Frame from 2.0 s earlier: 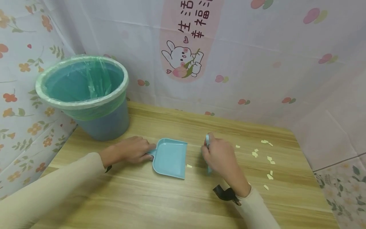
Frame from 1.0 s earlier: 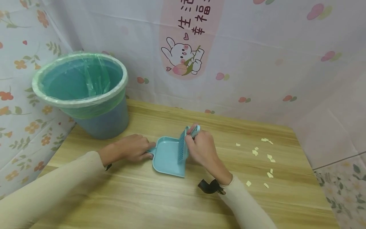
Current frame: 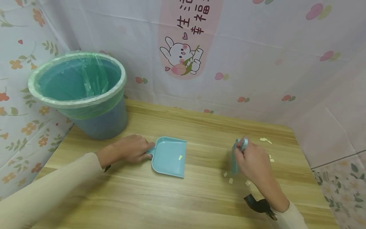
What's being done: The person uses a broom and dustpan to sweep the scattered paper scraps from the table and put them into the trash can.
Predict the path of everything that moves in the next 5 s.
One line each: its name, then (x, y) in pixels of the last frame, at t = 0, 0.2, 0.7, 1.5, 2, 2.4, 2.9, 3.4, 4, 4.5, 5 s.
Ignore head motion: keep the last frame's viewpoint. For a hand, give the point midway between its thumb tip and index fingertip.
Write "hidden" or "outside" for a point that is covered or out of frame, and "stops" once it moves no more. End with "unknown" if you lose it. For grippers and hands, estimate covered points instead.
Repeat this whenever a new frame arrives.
light blue hand broom: (237, 155) (245, 161) (232, 165) (208, 153) (189, 148) (186, 145) (215, 151) (252, 165) (246, 169) (228, 161) (213, 156)
right hand: (241, 148) (249, 155) (234, 160) (208, 146) (189, 143) (192, 139) (219, 146) (256, 157) (249, 163) (229, 153) (214, 150)

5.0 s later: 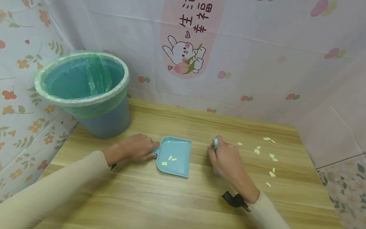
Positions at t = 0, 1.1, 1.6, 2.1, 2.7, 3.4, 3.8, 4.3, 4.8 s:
light blue hand broom: (216, 155) (189, 148) (187, 145) (202, 153) (189, 150) (206, 154) stops
right hand: (216, 148) (188, 143) (194, 140) (204, 146) (196, 146) (212, 145) (213, 147) stops

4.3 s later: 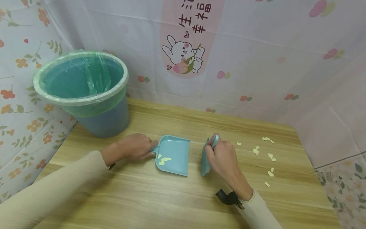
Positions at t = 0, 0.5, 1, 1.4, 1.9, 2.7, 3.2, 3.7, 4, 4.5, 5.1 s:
light blue dustpan: (172, 155) (173, 151) (175, 140) (177, 131) (178, 125) (169, 114) (164, 104) (147, 90) (131, 82) (101, 69) (76, 70)
bunch of pale yellow paper scraps: (164, 160) (165, 156) (165, 147) (166, 139) (166, 134) (157, 125) (152, 116) (134, 103) (120, 96) (92, 83) (69, 83)
left hand: (155, 153) (155, 149) (154, 139) (155, 131) (155, 125) (145, 116) (135, 107) (115, 96) (98, 89) (67, 80) (42, 78)

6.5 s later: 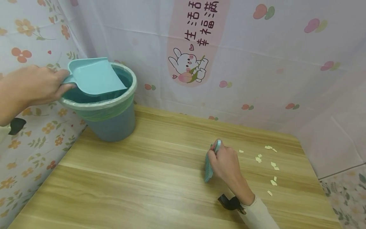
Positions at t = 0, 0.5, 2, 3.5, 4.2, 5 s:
light blue dustpan: (96, 76) (99, 76) (166, 123) (186, 165) stops
left hand: (67, 81) (68, 83) (139, 125) (167, 161) stops

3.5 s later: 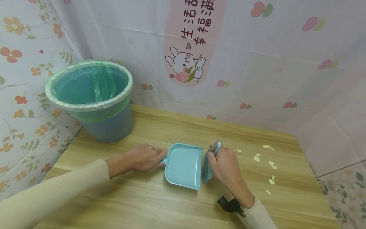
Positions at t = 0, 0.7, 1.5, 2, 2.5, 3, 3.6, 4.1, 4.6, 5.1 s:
light blue hand broom: (208, 163) (209, 163) (209, 163) (209, 163) (221, 162) (272, 164) (279, 178) (251, 164) (266, 156) (251, 145)
right hand: (215, 153) (215, 153) (215, 153) (215, 153) (228, 153) (282, 161) (283, 166) (255, 156) (272, 150) (253, 146)

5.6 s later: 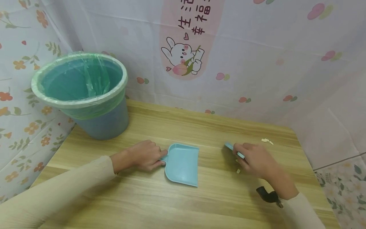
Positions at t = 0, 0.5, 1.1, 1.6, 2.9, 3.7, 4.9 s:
light blue hand broom: (234, 150) (246, 157) (238, 163) (222, 155) (218, 163) (197, 150) (217, 159)
bunch of pale yellow paper scraps: hidden (234, 167) (229, 162) (218, 164) (209, 165) (173, 166) (173, 166)
right hand: (239, 156) (247, 162) (241, 155) (225, 158) (217, 159) (205, 145) (222, 151)

